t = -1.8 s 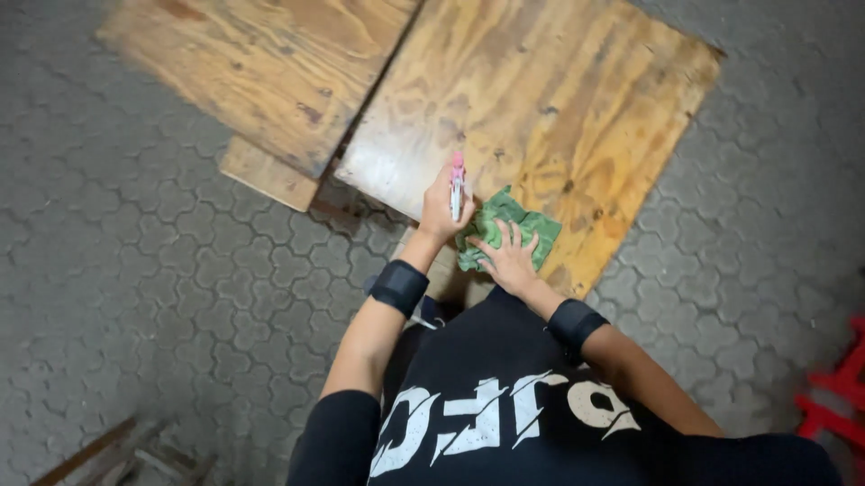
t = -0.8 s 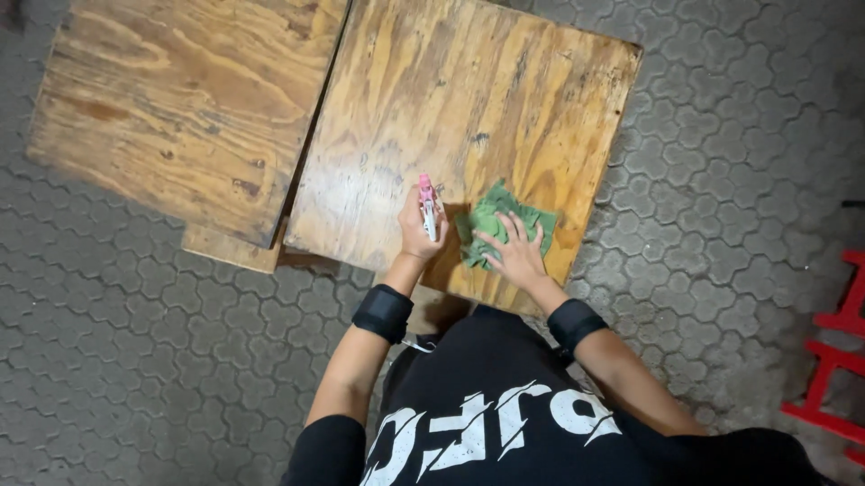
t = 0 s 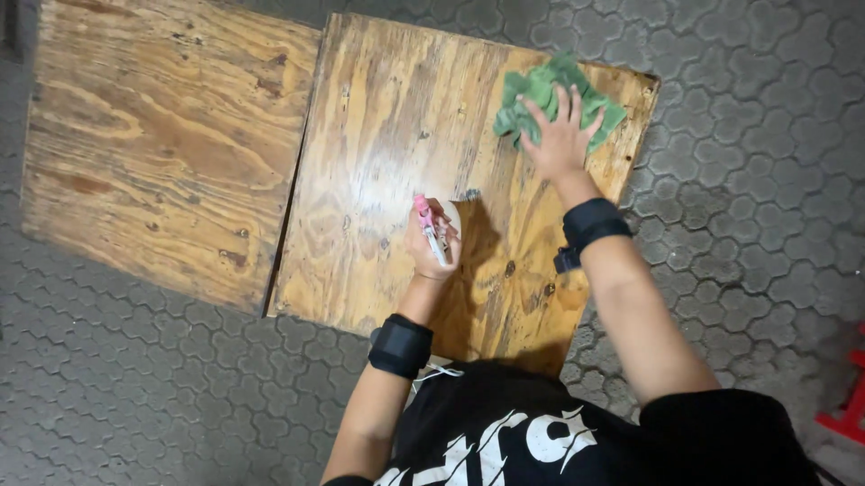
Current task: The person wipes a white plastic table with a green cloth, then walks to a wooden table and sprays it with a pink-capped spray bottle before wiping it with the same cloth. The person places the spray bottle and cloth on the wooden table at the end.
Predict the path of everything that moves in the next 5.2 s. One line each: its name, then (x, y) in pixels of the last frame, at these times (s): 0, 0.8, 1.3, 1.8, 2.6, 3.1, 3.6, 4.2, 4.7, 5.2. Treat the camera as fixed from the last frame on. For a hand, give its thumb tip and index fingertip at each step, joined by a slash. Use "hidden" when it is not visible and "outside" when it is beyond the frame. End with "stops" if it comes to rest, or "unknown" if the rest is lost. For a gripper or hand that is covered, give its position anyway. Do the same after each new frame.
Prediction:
white spray bottle with pink nozzle: (435, 228) (429, 234) (421, 311) (421, 346) (421, 332) (428, 290) (432, 255) (433, 251) (401, 283) (372, 321)
green cloth: (558, 107) (539, 164) (527, 301) (526, 362) (530, 349) (552, 252) (583, 110) (549, 135) (498, 260) (470, 327)
left hand: (442, 223)/(436, 203) (439, 235)/(430, 218) (432, 318)/(426, 296) (437, 361)/(428, 334) (430, 338)/(427, 332) (439, 285)/(437, 273) (441, 253)/(437, 233) (441, 252)/(428, 222) (413, 287)/(402, 264) (380, 321)/(368, 300)
right hand: (520, 138)/(521, 98) (506, 198)/(509, 164) (498, 332)/(492, 303) (494, 384)/(491, 358) (489, 377)/(493, 334) (498, 269)/(517, 226) (536, 125)/(553, 83) (506, 167)/(508, 128) (462, 299)/(456, 260) (437, 367)/(430, 333)

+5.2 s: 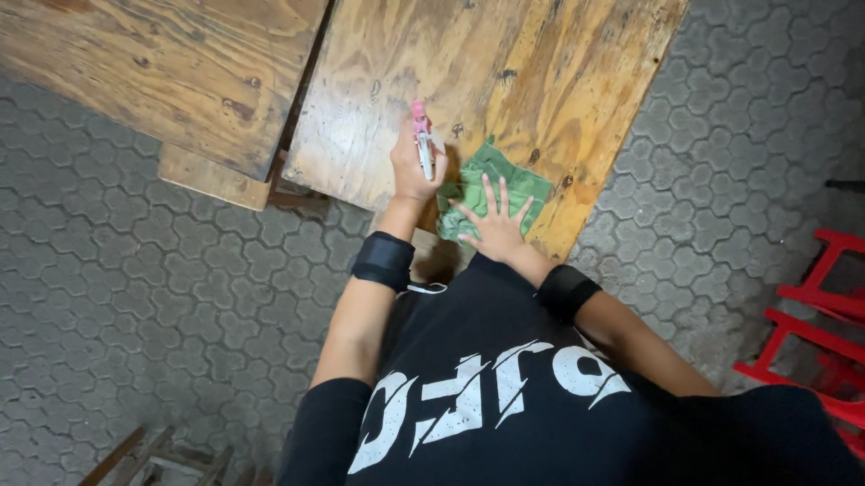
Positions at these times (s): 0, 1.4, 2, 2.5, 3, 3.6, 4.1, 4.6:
white spray bottle with pink nozzle: (424, 142) (438, 53) (405, 103) (374, 191) (390, 221) (391, 194) (367, 184) (350, 99)
green cloth: (493, 197) outside (533, 86) (479, 200) (480, 207) (481, 204) (478, 203) (474, 195)
left hand: (431, 145)/(426, 114) (447, 52)/(438, 27) (417, 104)/(402, 74) (388, 195)/(381, 164) (399, 228)/(395, 220) (394, 204)/(393, 195) (374, 197)/(371, 176) (355, 120)/(357, 88)
right hand: (455, 237)/(452, 201) outside (491, 125)/(504, 78) (433, 221)/(447, 188) (433, 220)/(448, 188) (434, 221)/(449, 186) (431, 219)/(448, 185) (422, 212)/(447, 177)

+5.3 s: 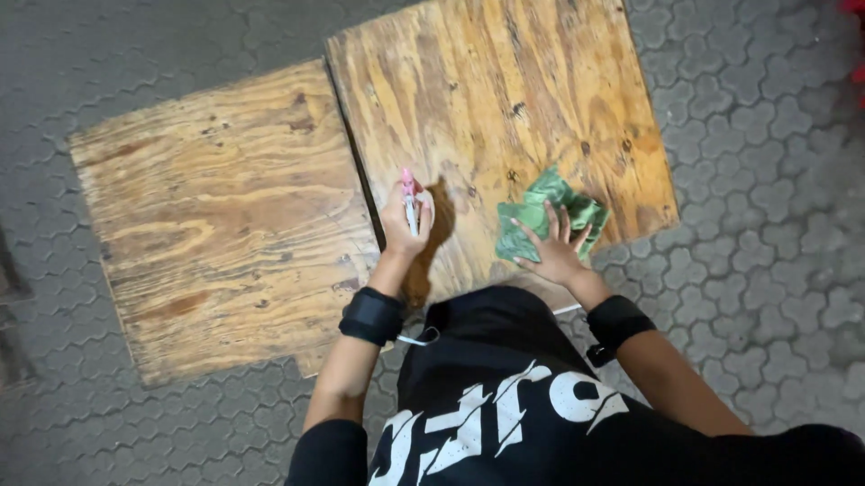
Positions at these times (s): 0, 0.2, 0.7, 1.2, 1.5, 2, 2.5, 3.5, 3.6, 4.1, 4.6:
white spray bottle with pink nozzle: (412, 205) (411, 205) (408, 181) (400, 138) (395, 123) (394, 96) (389, 93) (387, 92) (388, 93) (385, 96) (382, 148)
green cloth: (550, 221) (544, 231) (527, 171) (516, 140) (490, 71) (471, 22) (528, 120) (478, 13) (464, 11) (428, 48) (450, 121)
left hand: (423, 199)/(419, 188) (421, 202)/(418, 187) (417, 181)/(411, 163) (410, 136)/(402, 118) (405, 120)/(397, 103) (403, 92)/(392, 77) (401, 94)/(391, 78) (398, 90)/(382, 67) (397, 90)/(382, 67) (394, 94)/(379, 73) (391, 145)/(379, 128)
right hand: (514, 263)/(516, 222) (506, 272)/(507, 230) (484, 206)/(491, 168) (473, 179)/(478, 139) (449, 108)/(454, 68) (435, 59)/(436, 17) (503, 151)/(514, 123) (435, 12)/outside (419, 14)/outside (391, 77)/(388, 39) (414, 155)/(407, 116)

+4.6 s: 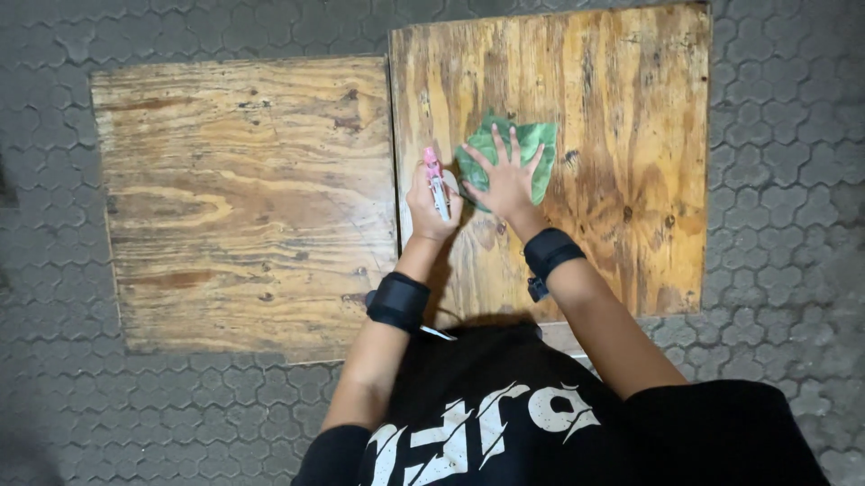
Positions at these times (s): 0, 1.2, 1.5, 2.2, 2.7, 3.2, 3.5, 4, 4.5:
white spray bottle with pink nozzle: (439, 186) (431, 298) (438, 282) (429, 204) (431, 213) (423, 255) (420, 273) (416, 264) (410, 250)
green cloth: (508, 161) (519, 277) (520, 272) (509, 194) (511, 190) (510, 264) (503, 290) (489, 247) (466, 167)
left hand: (449, 185)/(442, 164) (443, 300)/(434, 280) (450, 286)/(443, 266) (441, 204)/(433, 184) (442, 214)/(433, 193) (433, 257)/(424, 240) (430, 275)/(422, 256) (425, 266)/(417, 242) (420, 251)/(408, 224)
right hand: (462, 185)/(465, 144) (522, 250)/(506, 231) (500, 262)/(496, 233) (464, 214)/(475, 161) (468, 207)/(473, 166) (469, 279)/(469, 247) (463, 309)/(464, 274) (450, 262)/(462, 217) (426, 181)/(435, 138)

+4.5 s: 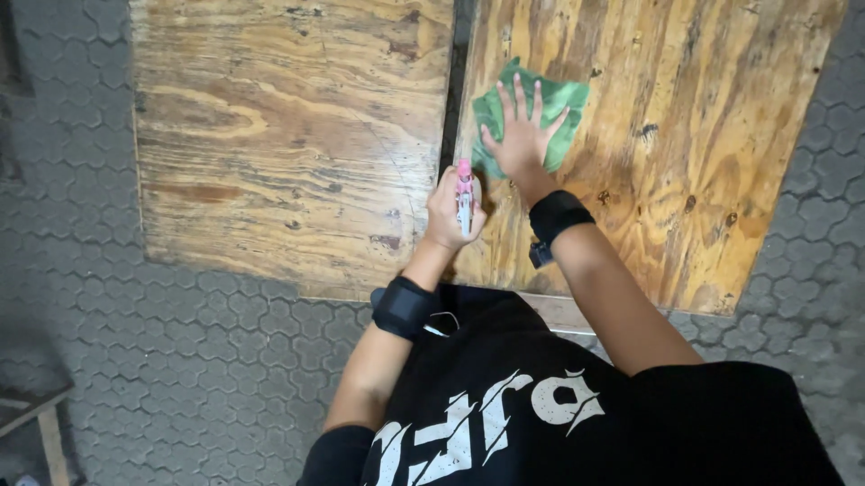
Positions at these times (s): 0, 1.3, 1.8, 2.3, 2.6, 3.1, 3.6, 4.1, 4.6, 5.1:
white spray bottle with pink nozzle: (466, 197) (424, 294) (451, 263) (464, 191) (467, 136) (482, 68) (480, 68) (476, 88) (467, 167) (450, 247)
green cloth: (528, 119) (494, 269) (529, 255) (532, 154) (522, 77) outside outside (560, 20) (535, 155) (513, 253)
left hand: (476, 200)/(470, 168) (439, 295)/(434, 280) (461, 269)/(457, 252) (476, 192)/(468, 159) (481, 138)/(471, 102) (492, 71)/(484, 37) (493, 70)/(485, 43) (488, 92)/(481, 56) (479, 172)/(474, 148) (461, 251)/(454, 232)
right hand: (482, 127)/(500, 81) (453, 285)/(456, 248) (489, 262)/(503, 224) (484, 163)/(500, 121) (474, 87)/(488, 38) outside outside (510, 29)/outside (488, 167)/(501, 125) (469, 263)/(479, 224)

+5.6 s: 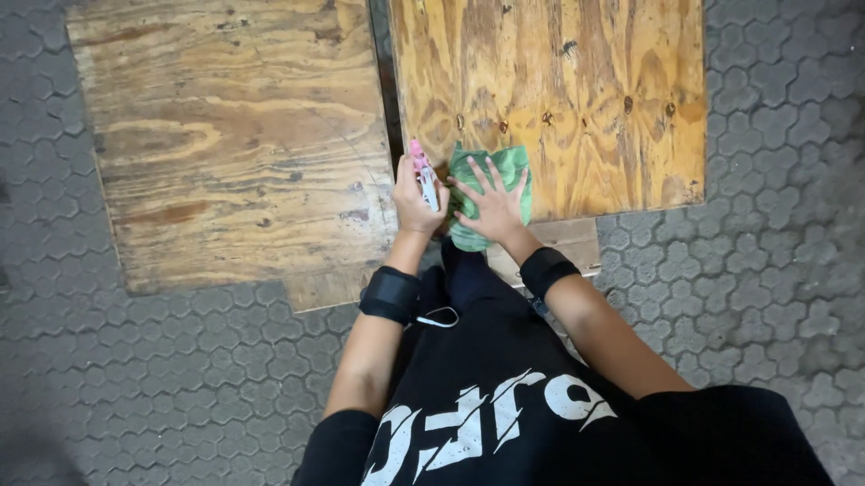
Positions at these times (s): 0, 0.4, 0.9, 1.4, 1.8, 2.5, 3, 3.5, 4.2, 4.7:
white spray bottle with pink nozzle: (426, 177) (409, 114) (406, 17) outside outside (436, 95) (462, 180) (458, 152) (444, 11) outside
green cloth: (489, 193) (485, 135) (471, 24) outside outside (505, 102) (520, 191) (524, 170) (509, 18) outside
left hand: (437, 179)/(422, 155) (422, 115)/(409, 91) (421, 15)/outside outside outside (448, 98)/(436, 77) (475, 184)/(465, 160) (472, 156)/(464, 136) (457, 12)/outside outside
right hand: (456, 217)/(450, 179) (452, 160)/(445, 119) (434, 46)/(434, 3) outside outside (465, 119)/(473, 80) (485, 204)/(493, 167) (484, 185)/(491, 146) (471, 32)/outside outside

